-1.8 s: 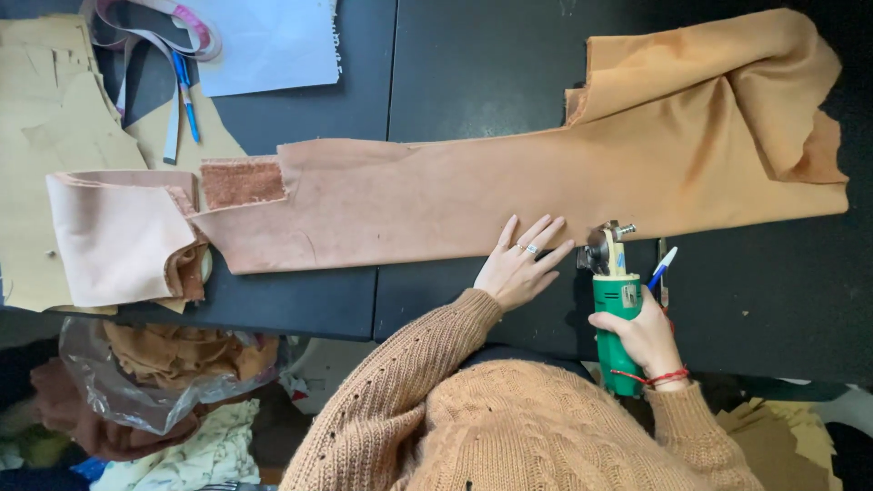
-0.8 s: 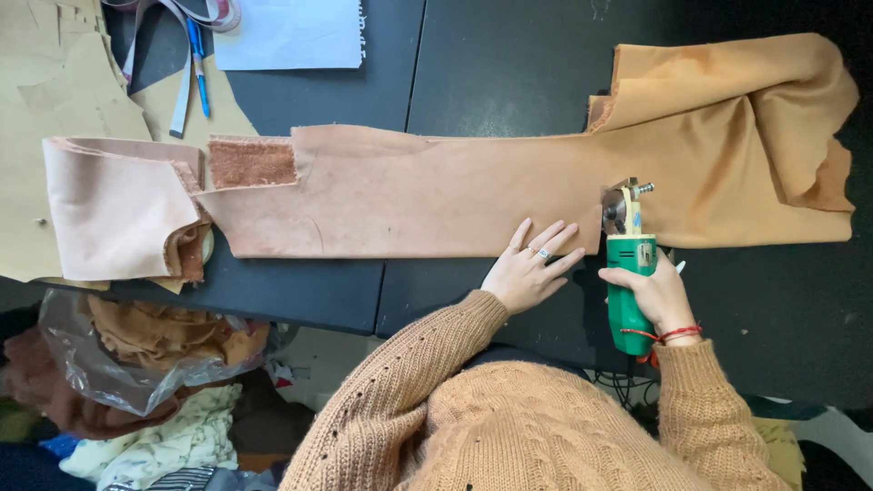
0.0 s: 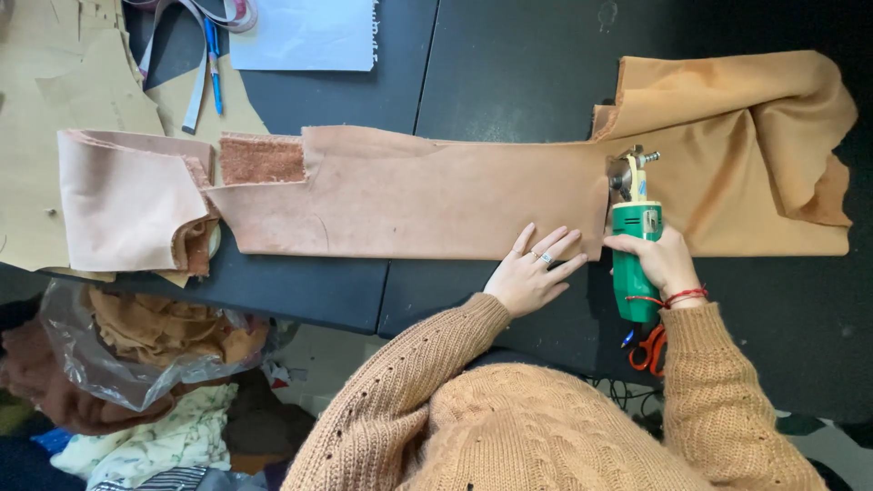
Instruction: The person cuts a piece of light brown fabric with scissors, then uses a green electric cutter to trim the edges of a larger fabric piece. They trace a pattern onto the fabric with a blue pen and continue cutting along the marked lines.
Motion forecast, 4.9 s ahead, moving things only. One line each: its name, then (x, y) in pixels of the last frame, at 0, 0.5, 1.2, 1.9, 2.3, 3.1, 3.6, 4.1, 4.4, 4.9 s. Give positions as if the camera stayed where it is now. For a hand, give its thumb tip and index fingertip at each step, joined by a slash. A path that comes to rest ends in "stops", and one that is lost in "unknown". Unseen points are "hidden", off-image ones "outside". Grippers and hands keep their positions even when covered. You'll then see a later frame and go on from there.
green electric rotary cutter: (637, 239) (642, 214) (665, 192) (657, 144) (630, 140) (577, 240) (420, 333) (413, 312) (411, 294) (413, 268)
left hand: (566, 282)/(586, 255) (567, 281)/(589, 253) (570, 284)/(590, 251) (578, 292)/(594, 261) (577, 292)/(593, 260) (490, 288)/(504, 264) (335, 274)/(337, 234) (342, 264)/(344, 237) (345, 263)/(346, 238) (340, 272)/(342, 242)
right hand: (614, 242)/(630, 234) (611, 221)/(627, 218) (654, 206)/(659, 192) (704, 173)/(673, 139) (674, 161)/(645, 138) (570, 290)/(571, 242) (399, 355)/(425, 336) (383, 328)/(420, 308) (382, 312)/(420, 290) (399, 287)/(416, 256)

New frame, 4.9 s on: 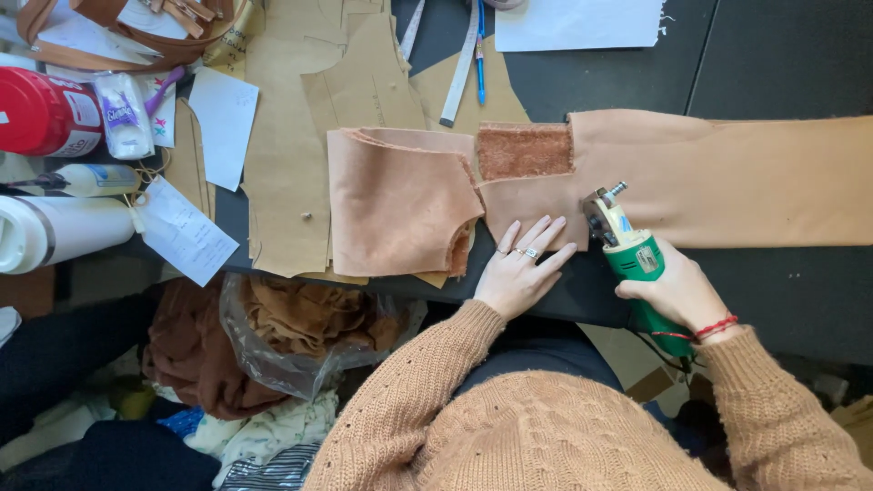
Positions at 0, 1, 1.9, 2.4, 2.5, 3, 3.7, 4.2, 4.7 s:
green electric rotary cutter: (636, 270) (626, 272) (562, 249) (573, 224) (574, 225) (571, 227) (570, 226) (569, 290) (687, 377)
long light brown fabric strip: (743, 181) (743, 181) (743, 181) (743, 181) (743, 181) (743, 181) (743, 181) (743, 181) (714, 179)
small brown fabric offcut: (529, 184) (525, 174) (517, 155) (520, 155) (520, 153) (529, 159) (528, 160) (529, 162) (510, 169)
left hand: (554, 271)/(570, 243) (528, 217)/(520, 200) (515, 200)/(530, 167) (512, 198)/(527, 172) (515, 189)/(527, 166) (565, 133)/(551, 128) (563, 139)/(552, 132) (565, 120)/(558, 109) (596, 282)/(605, 270)
right hand: (625, 291)/(632, 254) (619, 303)/(625, 264) (533, 237)/(563, 249) (543, 211)/(573, 221) (543, 212)/(574, 221) (536, 215)/(571, 225) (536, 214)/(571, 223) (542, 305)/(570, 286) (661, 383)/(680, 371)

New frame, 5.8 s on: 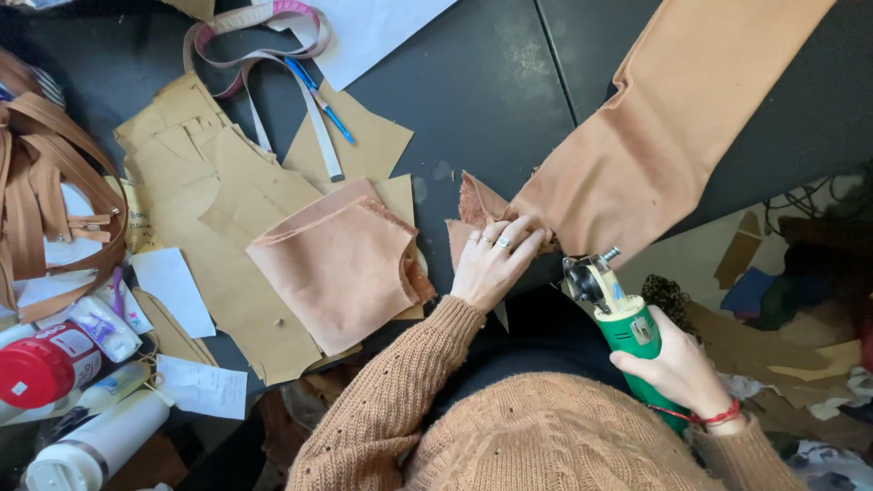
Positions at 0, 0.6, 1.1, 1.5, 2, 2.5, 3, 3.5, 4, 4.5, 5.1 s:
green electric rotary cutter: (628, 336) (619, 323) (610, 310) (604, 302) (602, 293) (594, 279) (592, 277) (597, 306) (684, 322) (789, 250) (776, 274)
long light brown fabric strip: (689, 102) (663, 139) (661, 138) (656, 141) (647, 161) (645, 158) (647, 148) (653, 144) (641, 121) (662, 105) outside
small brown fabric offcut: (484, 218) (484, 223) (483, 221) (482, 223) (484, 223) (483, 220) (472, 216) (471, 209) (448, 233) (425, 203) (425, 203)
left hand: (530, 248)/(541, 226) (527, 250)/(537, 227) (526, 250)/(536, 228) (524, 253)/(535, 231) (523, 257)/(536, 237) (521, 257)/(536, 237) (514, 243)/(514, 231) (502, 230)/(503, 217) (537, 262)/(549, 244) (655, 25)/outside outside
right hand: (619, 361)/(631, 327) (607, 347)/(625, 317) (596, 332)/(614, 298) (591, 323)/(607, 286) (587, 314)/(609, 277) (577, 302)/(602, 267) (582, 304)/(600, 261) (620, 351)/(616, 307) (666, 351)/(682, 304) (758, 270)/(782, 243) (746, 289)/(776, 267)

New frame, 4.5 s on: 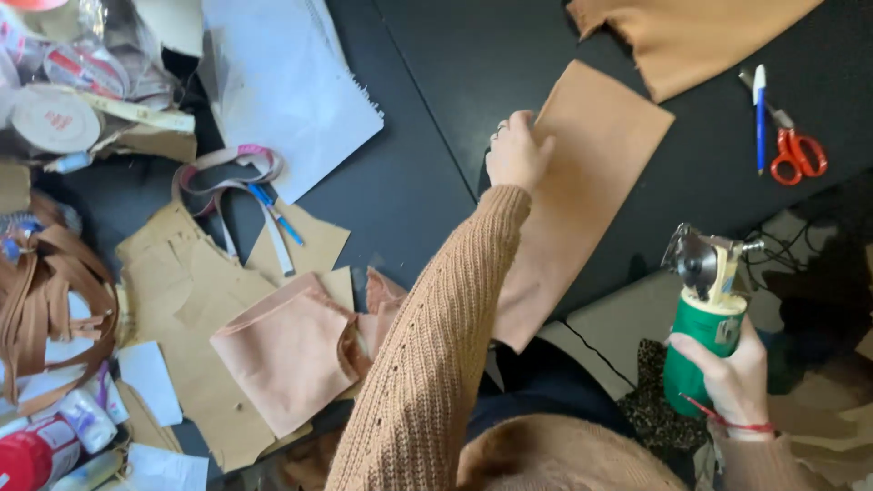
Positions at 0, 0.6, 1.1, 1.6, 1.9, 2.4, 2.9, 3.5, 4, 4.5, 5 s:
green electric rotary cutter: (705, 322) (709, 344) (593, 351) (546, 305) (532, 293) (523, 296) (494, 353) (468, 336) (463, 318) (469, 288) (482, 259)
long light brown fabric strip: (580, 198) (514, 104) (504, 140) stops
small brown fabric offcut: (379, 303) (379, 303) (427, 303) (420, 309) (420, 307) (428, 310) (437, 334) (428, 336) (428, 340) (425, 334) (425, 323)
left hand: (548, 142)/(525, 118) (488, 8)/outside (475, 296)/(463, 279) (458, 293)/(451, 290) (458, 296)/(452, 291) (433, 294)/(426, 292) (424, 288)/(423, 264) (415, 296)/(424, 265) (418, 299)/(430, 272) (407, 297)/(422, 271) (397, 296)/(412, 265)
right hand: (680, 343)/(699, 314) (682, 362)/(710, 337) (583, 375)/(593, 340) (549, 338)/(559, 300) (535, 324)/(540, 277) (526, 326)/(534, 287) (478, 371)/(497, 353) (448, 345)/(469, 334) (421, 320)/(463, 315) (428, 292)/(472, 285) (462, 269)/(478, 251)

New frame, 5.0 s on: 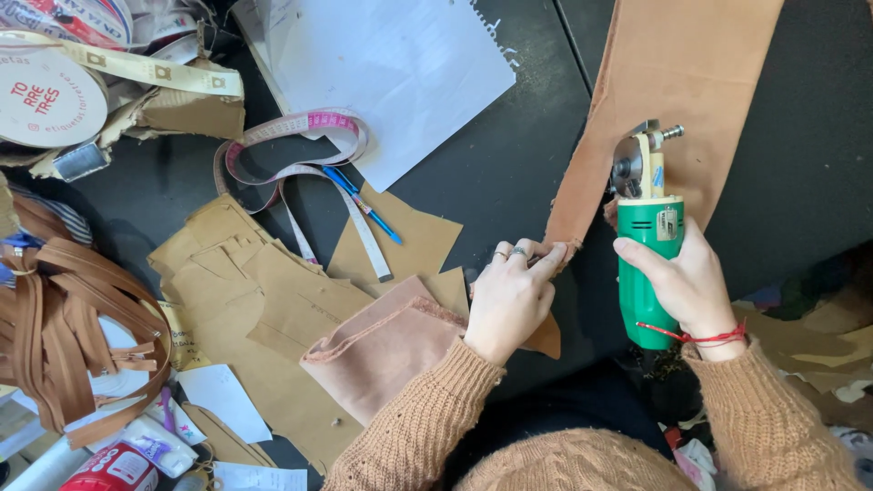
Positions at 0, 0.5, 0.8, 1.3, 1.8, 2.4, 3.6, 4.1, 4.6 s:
green electric rotary cutter: (651, 235) (660, 199) (667, 173) (664, 140) (640, 112) (791, 115) hidden hidden hidden
long light brown fabric strip: (685, 68) (685, 68) (685, 68) (685, 68) (685, 68) (685, 68) (609, 71) (559, 136) (503, 211)
small brown fabric offcut: (548, 303) (551, 290) (551, 285) (548, 269) (559, 226) (448, 450) hidden hidden hidden
folded pinkish-tan fabric piece: (382, 344) (382, 344) (382, 344) (382, 344) (382, 344) (382, 344) (382, 344) (402, 320) (383, 331)
left hand: (538, 281)/(560, 244) (535, 281)/(559, 244) (535, 281)/(557, 244) (533, 281)/(554, 243) (539, 304)/(552, 275) (434, 484)/(404, 490) (475, 338)/(445, 329) (427, 335)/(425, 325) (317, 448)/(311, 423)
right hand: (626, 248)/(638, 222) (637, 211)/(656, 189) (645, 189)/(662, 173) (644, 158)/(650, 136) (625, 135)/(630, 109) (775, 157)/(766, 103) (635, 156)/(647, 128) unknown

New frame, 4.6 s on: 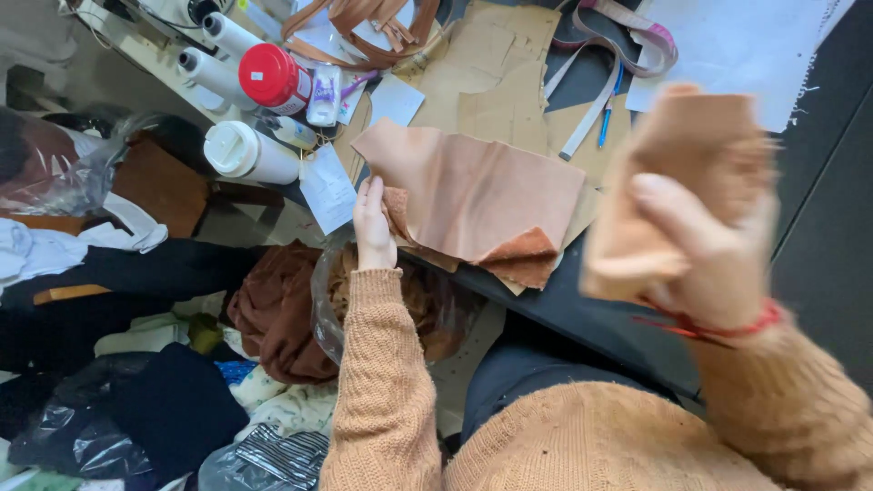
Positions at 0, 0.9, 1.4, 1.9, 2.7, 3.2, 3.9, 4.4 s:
long light brown fabric strip: (682, 191) (588, 227) stops
folded pinkish-tan fabric piece: (471, 198) (525, 200) stops
left hand: (379, 183)/(389, 172) (606, 284)/(619, 254) outside outside outside outside (784, 224)/(769, 220) outside
right hand: (670, 201)/(694, 130) (856, 387)/outside (869, 448)/outside outside outside outside outside outside

